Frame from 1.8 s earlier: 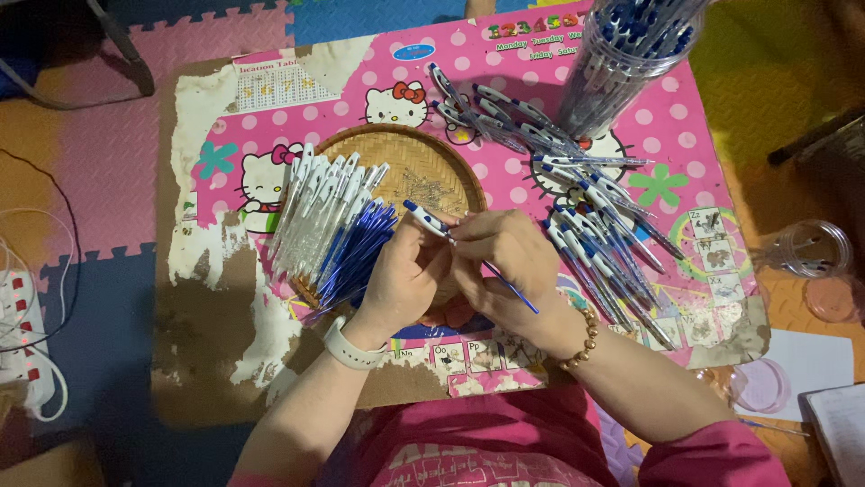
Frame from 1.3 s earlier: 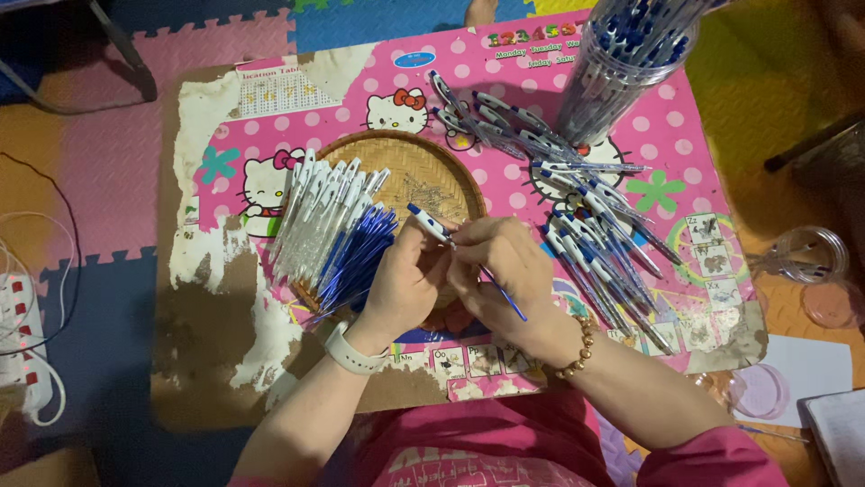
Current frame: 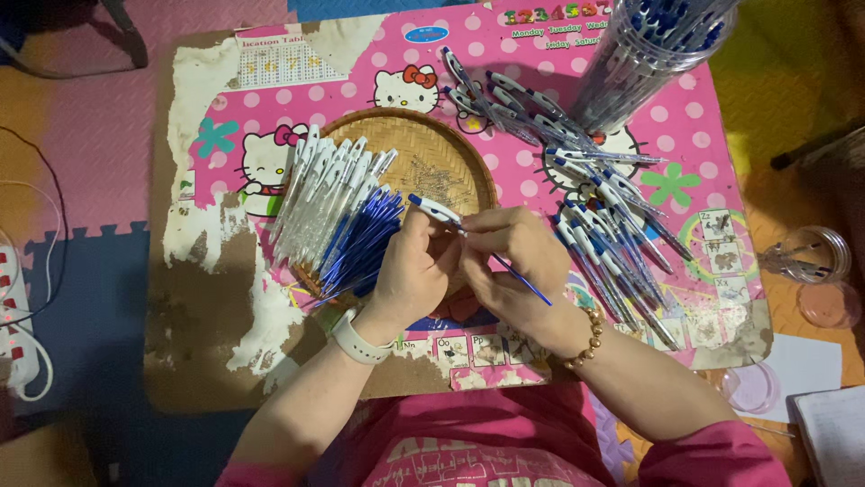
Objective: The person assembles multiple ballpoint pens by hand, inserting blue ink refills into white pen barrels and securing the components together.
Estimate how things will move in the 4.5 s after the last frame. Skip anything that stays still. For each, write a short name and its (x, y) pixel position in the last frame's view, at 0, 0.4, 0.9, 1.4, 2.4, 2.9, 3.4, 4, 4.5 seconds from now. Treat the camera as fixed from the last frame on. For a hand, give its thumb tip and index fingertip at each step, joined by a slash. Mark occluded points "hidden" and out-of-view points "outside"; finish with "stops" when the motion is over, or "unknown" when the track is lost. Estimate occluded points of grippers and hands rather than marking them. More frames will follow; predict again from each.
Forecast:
white and clear pen barrel: (443, 216) (443, 217) (437, 211) (459, 225) (464, 219) (467, 220) (465, 222) (468, 218) (469, 206)
thin blue ink refill: (520, 279) (523, 265) (525, 273) (533, 239) (549, 173) (560, 177) (558, 173) (565, 168) (556, 169)
blue pen plunger: (415, 199) (415, 201) (404, 195) (465, 170) hidden hidden hidden (515, 162) (511, 160)
left hand: (462, 239)/(449, 220) (461, 236)/(448, 219) (460, 233)/(448, 215) (463, 243)/(471, 229) (463, 228)/(477, 245) (471, 230)/(473, 260) (466, 227)/(484, 248) (472, 226)/(473, 264) (460, 221)/(471, 219)
right hand: (460, 234)/(463, 248) (462, 232)/(464, 243) (455, 235)/(455, 241) (532, 182)/(496, 190) (495, 166)/(480, 174) (497, 171)/(484, 177) (497, 175)/(486, 179) (502, 165)/(503, 178) (497, 161)/(497, 172)

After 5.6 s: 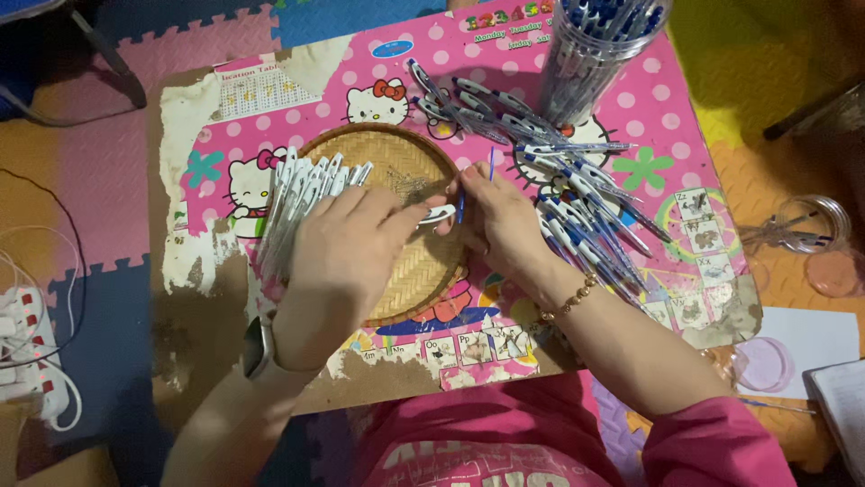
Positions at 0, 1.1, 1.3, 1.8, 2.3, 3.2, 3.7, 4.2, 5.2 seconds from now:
thin blue ink refill: (492, 166) (495, 171) (492, 170) (488, 175) (489, 172) (583, 140) (577, 126) (526, 156) (506, 210)
white and clear pen barrel: hidden hidden hidden hidden hidden hidden hidden (456, 223) (427, 211)
blue pen plunger: hidden hidden hidden hidden hidden hidden hidden (471, 160) (426, 154)
left hand: (411, 234)/(418, 217) (304, 234)/(307, 218) (315, 235)/(313, 225) (406, 221)/(410, 223) (427, 205)/(424, 182) (316, 241)/(317, 227) (324, 236)/(316, 217) (454, 236)/(463, 211) (434, 234)/(430, 205)
right hand: (467, 170)/(457, 187) (457, 176)/(460, 180) (453, 175)/(457, 183) (449, 187)/(458, 183) (446, 191)/(453, 179) (559, 185)/(591, 174) (562, 141)/(574, 147) (458, 175)/(467, 166) (444, 203)/(454, 193)

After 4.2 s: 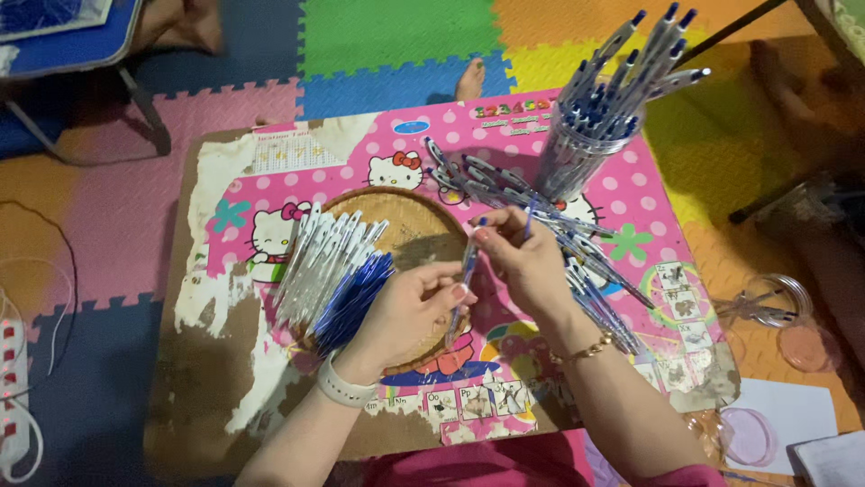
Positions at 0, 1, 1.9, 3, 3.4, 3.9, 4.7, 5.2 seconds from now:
thin blue ink refill: (528, 223) (512, 267) (500, 286) (511, 219) (517, 212) (488, 216) (504, 208) (513, 204)
white and clear pen barrel: (465, 277) (438, 266) (440, 266) (450, 275) (410, 287) (387, 284) (398, 295) (388, 276)
thin blue ink refill: hidden hidden hidden hidden (456, 252) (435, 251) (451, 257) (460, 251)
blue pen plunger: (481, 223) (441, 216) (440, 221) (467, 229) (477, 232) (461, 255) (488, 248) (504, 236)
left hand: (463, 288)/(471, 267) (444, 286)/(440, 260) (448, 289)/(439, 266) (443, 292)/(450, 266) (399, 310)/(415, 285) (376, 306)/(389, 285) (384, 314)/(400, 292) (314, 287)/(316, 270)
right hand: (470, 236)/(477, 228) (457, 258)/(467, 250) (459, 266)/(456, 268) (480, 226)/(477, 233) (494, 210)/(486, 216) (472, 229)/(471, 236) (491, 225)/(484, 234) (507, 214)/(500, 223)

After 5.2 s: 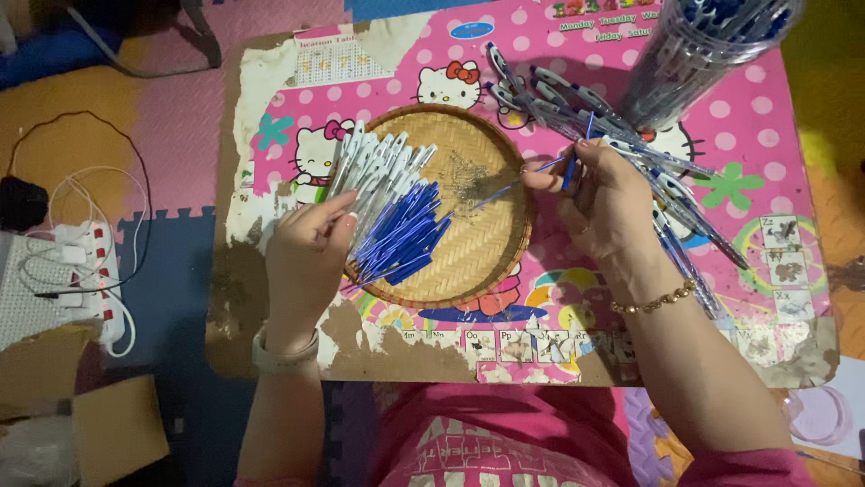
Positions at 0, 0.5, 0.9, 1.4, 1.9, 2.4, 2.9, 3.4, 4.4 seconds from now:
thin blue ink refill: (588, 131) (584, 131) (587, 131) (586, 132) (577, 137) (519, 184) (489, 207) (642, 134) (679, 133)
white and clear pen barrel: (431, 209) (421, 187) (458, 193) hidden hidden hidden hidden hidden hidden
thin blue ink refill: (515, 185) (518, 188) (516, 189) (516, 188) (508, 195) (477, 199) (442, 205) hidden hidden
blue pen plunger: (569, 170) (562, 177) (561, 177) (562, 177) (554, 183) (496, 225) (481, 226) (467, 226) hidden
left hand: (352, 215)/(355, 196) (408, 200)/(419, 186) (437, 193)/(435, 197) (355, 194)/(360, 183) (420, 212)/(419, 199) (473, 232)/(474, 213) (461, 229)/(458, 220) (382, 241)/(376, 218) (410, 207)/(406, 201)
right hand: (579, 144)/(568, 154) (577, 148)/(567, 163) (580, 147)/(568, 163) (579, 149)/(567, 164) (569, 157)/(558, 171) (499, 202)/(501, 205) (486, 223)/(482, 206) (625, 176)/(642, 165) (641, 122)/(657, 92)

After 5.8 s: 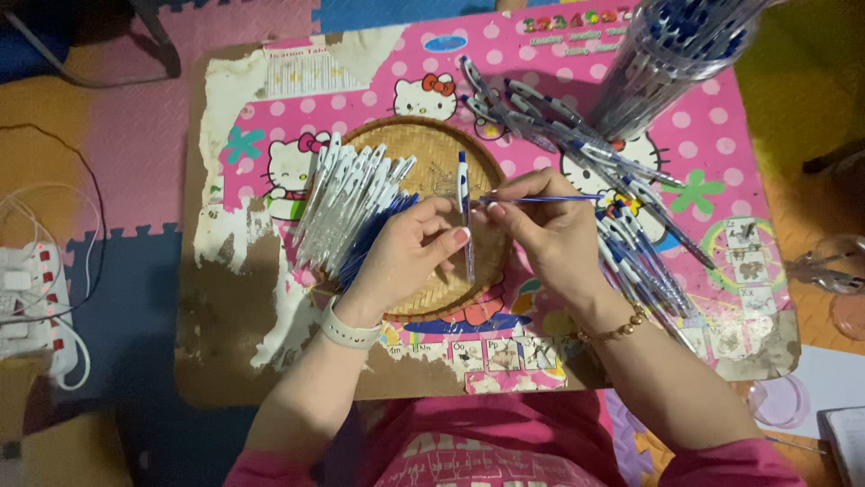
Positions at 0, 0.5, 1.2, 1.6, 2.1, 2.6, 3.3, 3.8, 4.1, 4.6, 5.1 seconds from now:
thin blue ink refill: (547, 200) (536, 223) (537, 231) (581, 198) (553, 166) (567, 165) (538, 171) (542, 176) (533, 179) (541, 177) (526, 187)
white and clear pen barrel: (466, 216) (467, 215) (469, 214) (467, 218) (473, 231) (479, 226) (463, 241) (462, 238) (458, 233) (431, 229) (452, 215)
blue pen plunger: (462, 157) (458, 162) (458, 161) (472, 159) (514, 190) (527, 183) (501, 198) (504, 201) (504, 183) (511, 191) (494, 188)
left hand: (469, 230)/(467, 215) (470, 237)/(466, 216) (472, 237)/(468, 218) (468, 240)/(469, 221) (460, 247)/(479, 232) (464, 241)/(496, 225) (445, 260)/(473, 244) (435, 262)/(463, 245) (438, 254)/(469, 237) (410, 246)/(422, 230) (447, 230)/(449, 217)
right hand: (491, 207)/(500, 194) (481, 215)/(488, 207) (481, 213)/(488, 209) (554, 165)/(502, 189) (534, 165)/(509, 178) (553, 163)/(521, 174) (514, 170)/(489, 185) (513, 183)/(495, 193) (498, 184)/(483, 188) (514, 178)/(506, 196) (485, 194)/(483, 203)

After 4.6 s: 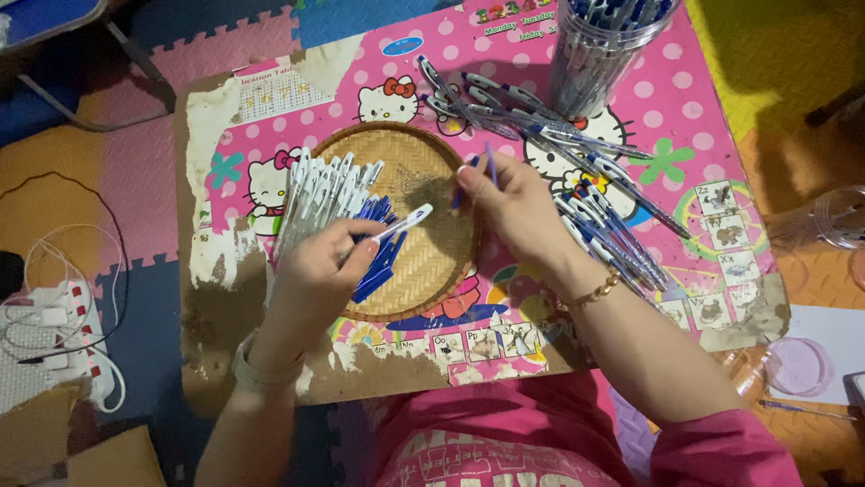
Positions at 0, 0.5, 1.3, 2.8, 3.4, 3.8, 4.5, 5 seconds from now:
thin blue ink refill: (491, 165) (485, 177) (523, 152) (455, 233) (562, 131) (567, 129) (526, 194) (502, 205)
white and clear pen with blue button: hidden hidden hidden hidden hidden (547, 111) (444, 214) (438, 211)
blue pen plunger: (464, 183) (454, 182) (497, 150) hidden hidden hidden hidden hidden
left hand: (373, 247)/(385, 230) (396, 228)/(395, 215) (284, 234)/(295, 212) (415, 270)/(417, 263) (341, 259)/(333, 251) (352, 224)/(354, 209) (445, 231)/(443, 215) (440, 234)/(437, 215)
right hand: (464, 169)/(461, 188) (445, 188)/(447, 197) (485, 160)/(481, 147) (415, 280)/(425, 248) (567, 146)/(563, 122) (559, 128)/(552, 94) (554, 141)/(468, 180) (452, 207)/(454, 195)

